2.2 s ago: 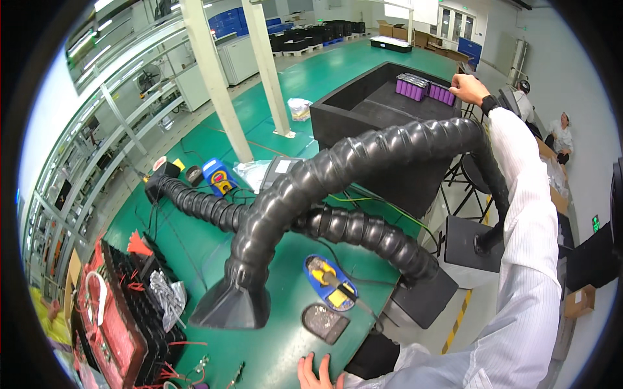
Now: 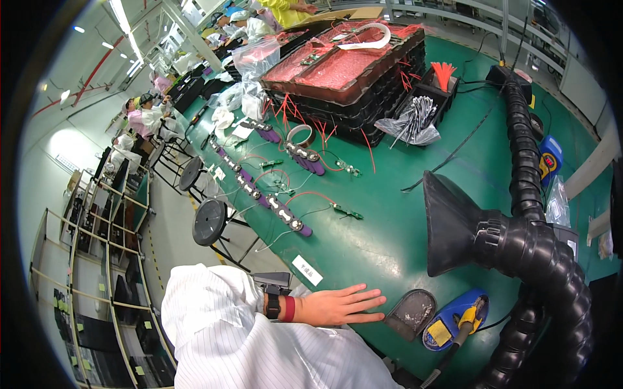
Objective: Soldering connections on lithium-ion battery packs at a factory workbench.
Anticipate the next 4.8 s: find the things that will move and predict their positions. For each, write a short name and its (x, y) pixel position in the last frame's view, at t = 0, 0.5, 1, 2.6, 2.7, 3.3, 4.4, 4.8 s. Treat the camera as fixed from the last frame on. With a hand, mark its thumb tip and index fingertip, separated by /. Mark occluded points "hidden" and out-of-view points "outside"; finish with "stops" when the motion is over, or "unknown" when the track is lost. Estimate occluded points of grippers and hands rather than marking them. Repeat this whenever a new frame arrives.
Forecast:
purple battery pack with black holder: hidden hidden hidden (346, 303) (346, 304) (348, 327) (320, 326) (327, 310)
left hand: (348, 320)/(384, 315) (356, 313)/(389, 312) (354, 318)/(388, 315) (336, 306)/(344, 277) (335, 307)/(343, 278) (339, 322)/(346, 314) (345, 294)/(360, 311) (338, 272)/(358, 292)

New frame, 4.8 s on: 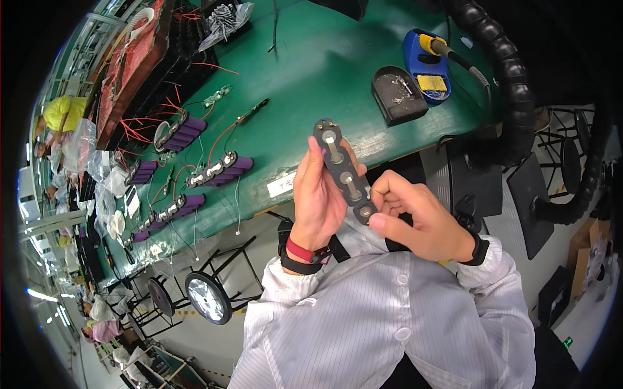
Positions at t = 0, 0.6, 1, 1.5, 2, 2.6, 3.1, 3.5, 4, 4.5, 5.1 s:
purple battery pack with black holder: (344, 172) (348, 174) (348, 170) (359, 194) (329, 116) (326, 114) (332, 110) (340, 109) (334, 110) stops
solder wire in long black sleeve: (275, 21) (275, 21) (275, 21) (275, 21) (275, 21) (268, 19) (255, 10) (238, 27) (325, 187) (272, 146) (225, 111)
left hand: (304, 140)/(339, 131) (298, 145)/(333, 133) (327, 147)/(346, 133) (340, 156)/(363, 148) (318, 138)/(294, 110) (315, 132)/(302, 116) (322, 124)/(308, 106) (335, 123)/(313, 100) (328, 176)/(317, 162) (320, 248)/(334, 236) (320, 242)/(327, 225)
right hand: (370, 221)/(379, 208) (375, 217)/(384, 210) (388, 195)/(391, 190) (378, 185)/(360, 175) (337, 122)/(335, 102) (285, 56)/(275, 45) (271, 66)/(276, 61) (309, 76)/(304, 73) (347, 198)/(331, 195) (377, 243)/(361, 240) (354, 237)/(362, 233)

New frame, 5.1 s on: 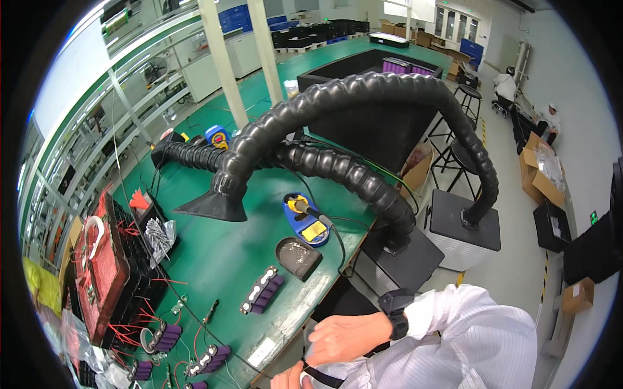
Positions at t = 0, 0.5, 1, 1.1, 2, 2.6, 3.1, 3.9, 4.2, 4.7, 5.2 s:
soldering iron: (316, 214) (316, 214) (316, 214) (315, 213) (334, 258) (337, 265) (281, 303) (273, 312) (270, 312) stops
solder wire in long black sleeve: (195, 316) (204, 293) (199, 292) (192, 291) (189, 305) (191, 303) (193, 301) (195, 295) stops
left hand: (307, 378)/(303, 365) (297, 353)/(296, 350) (271, 340)/(273, 335) (269, 335)/(272, 329) (265, 325)/(260, 326) (255, 325)/(252, 324) (259, 322)/(250, 319) (252, 321)/(242, 316) (248, 319)/(242, 316) (256, 320)/(246, 313) (253, 319)/(245, 311)
right hand: (326, 362)/(329, 356) (310, 351)/(319, 343) (325, 235)/(324, 218) (307, 231)/(313, 208) (339, 258)/(329, 243) (339, 271)/(339, 248) (295, 314)/(294, 284) (281, 324)/(279, 305) stops

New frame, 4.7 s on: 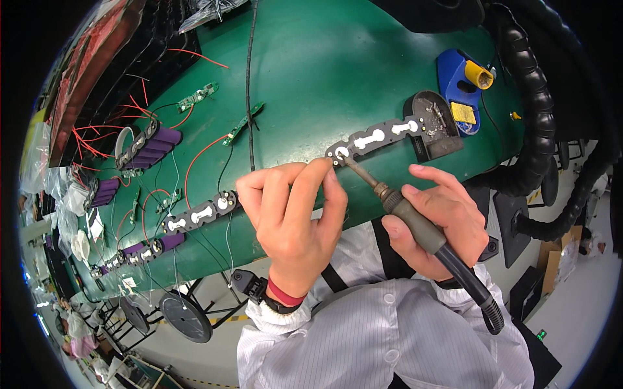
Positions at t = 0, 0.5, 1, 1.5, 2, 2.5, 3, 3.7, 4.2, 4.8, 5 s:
purple battery pack with black holder: (375, 139) (375, 139) (375, 139) (375, 139) (375, 139) (375, 139) (375, 139) (375, 139) (369, 141) (366, 153) (367, 151)
soldering iron: (419, 225) (418, 225) (423, 222) (423, 219) (429, 215) (425, 220) (501, 190) (468, 149) (409, 127) (413, 156) (449, 171)
solder wire in long black sleeve: (248, 92) (247, 90) (247, 86) (247, 86) (247, 82) (248, 83) (251, 70) (258, 67) (254, 69) (252, 75) (253, 79)
left hand: (325, 178)/(325, 164) (322, 176)/(326, 159) (320, 173)/(321, 164) (321, 173)/(322, 162) (320, 172)/(321, 163) (321, 176)/(323, 164) (298, 182)/(294, 172) (329, 168)/(333, 159) (314, 172)/(316, 166) (344, 175)/(348, 166) (345, 175)/(351, 165)
right hand: (373, 221)/(408, 197) (373, 221)/(407, 194) (376, 220)/(412, 193) (375, 216)/(408, 191) (382, 212)/(412, 188) (378, 214)/(407, 191) (484, 180)/(497, 162) (442, 173)/(446, 157) (390, 149)/(389, 129) (362, 171)/(397, 149) (405, 186)/(426, 173)

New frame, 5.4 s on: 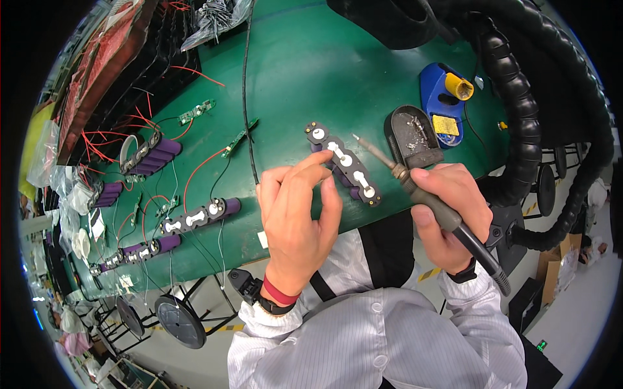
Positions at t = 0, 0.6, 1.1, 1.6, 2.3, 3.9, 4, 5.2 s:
soldering iron: (433, 202) (425, 202) (424, 202) (424, 203) (422, 205) (443, 231) stops
solder wire in long black sleeve: (244, 102) (245, 106) (243, 107) (242, 110) (241, 112) (262, 109) stops
left hand: (325, 182)/(326, 173) (326, 180)/(327, 171) (326, 175)/(328, 168) (331, 177)/(331, 165) (327, 176)/(331, 165) (342, 197)/(349, 189) (342, 197)/(350, 189) (350, 196)/(352, 186)
right hand: (405, 204)/(413, 175) (395, 199)/(402, 171) (395, 199)/(399, 175) (395, 200)/(398, 176) (394, 200)/(398, 176) (416, 224)/(423, 200) stops

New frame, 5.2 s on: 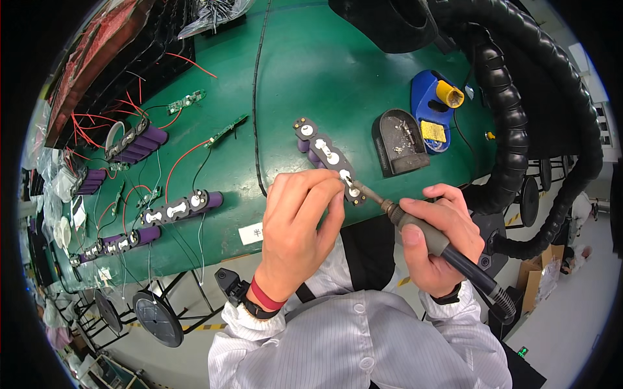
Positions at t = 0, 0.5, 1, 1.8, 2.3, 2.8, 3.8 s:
soldering iron: (425, 232) (429, 232) (424, 237) (425, 239) (424, 238) (426, 238) (442, 195)
solder wire in long black sleeve: (254, 105) (268, 101) (258, 104) (265, 100) (262, 100) (255, 104) (261, 91)
right hand: (397, 224)/(407, 203) (400, 225)/(409, 204) (397, 225)/(404, 206) (398, 226)/(403, 206) (396, 227)/(402, 204) (400, 226)/(404, 206) (430, 188)/(434, 171)

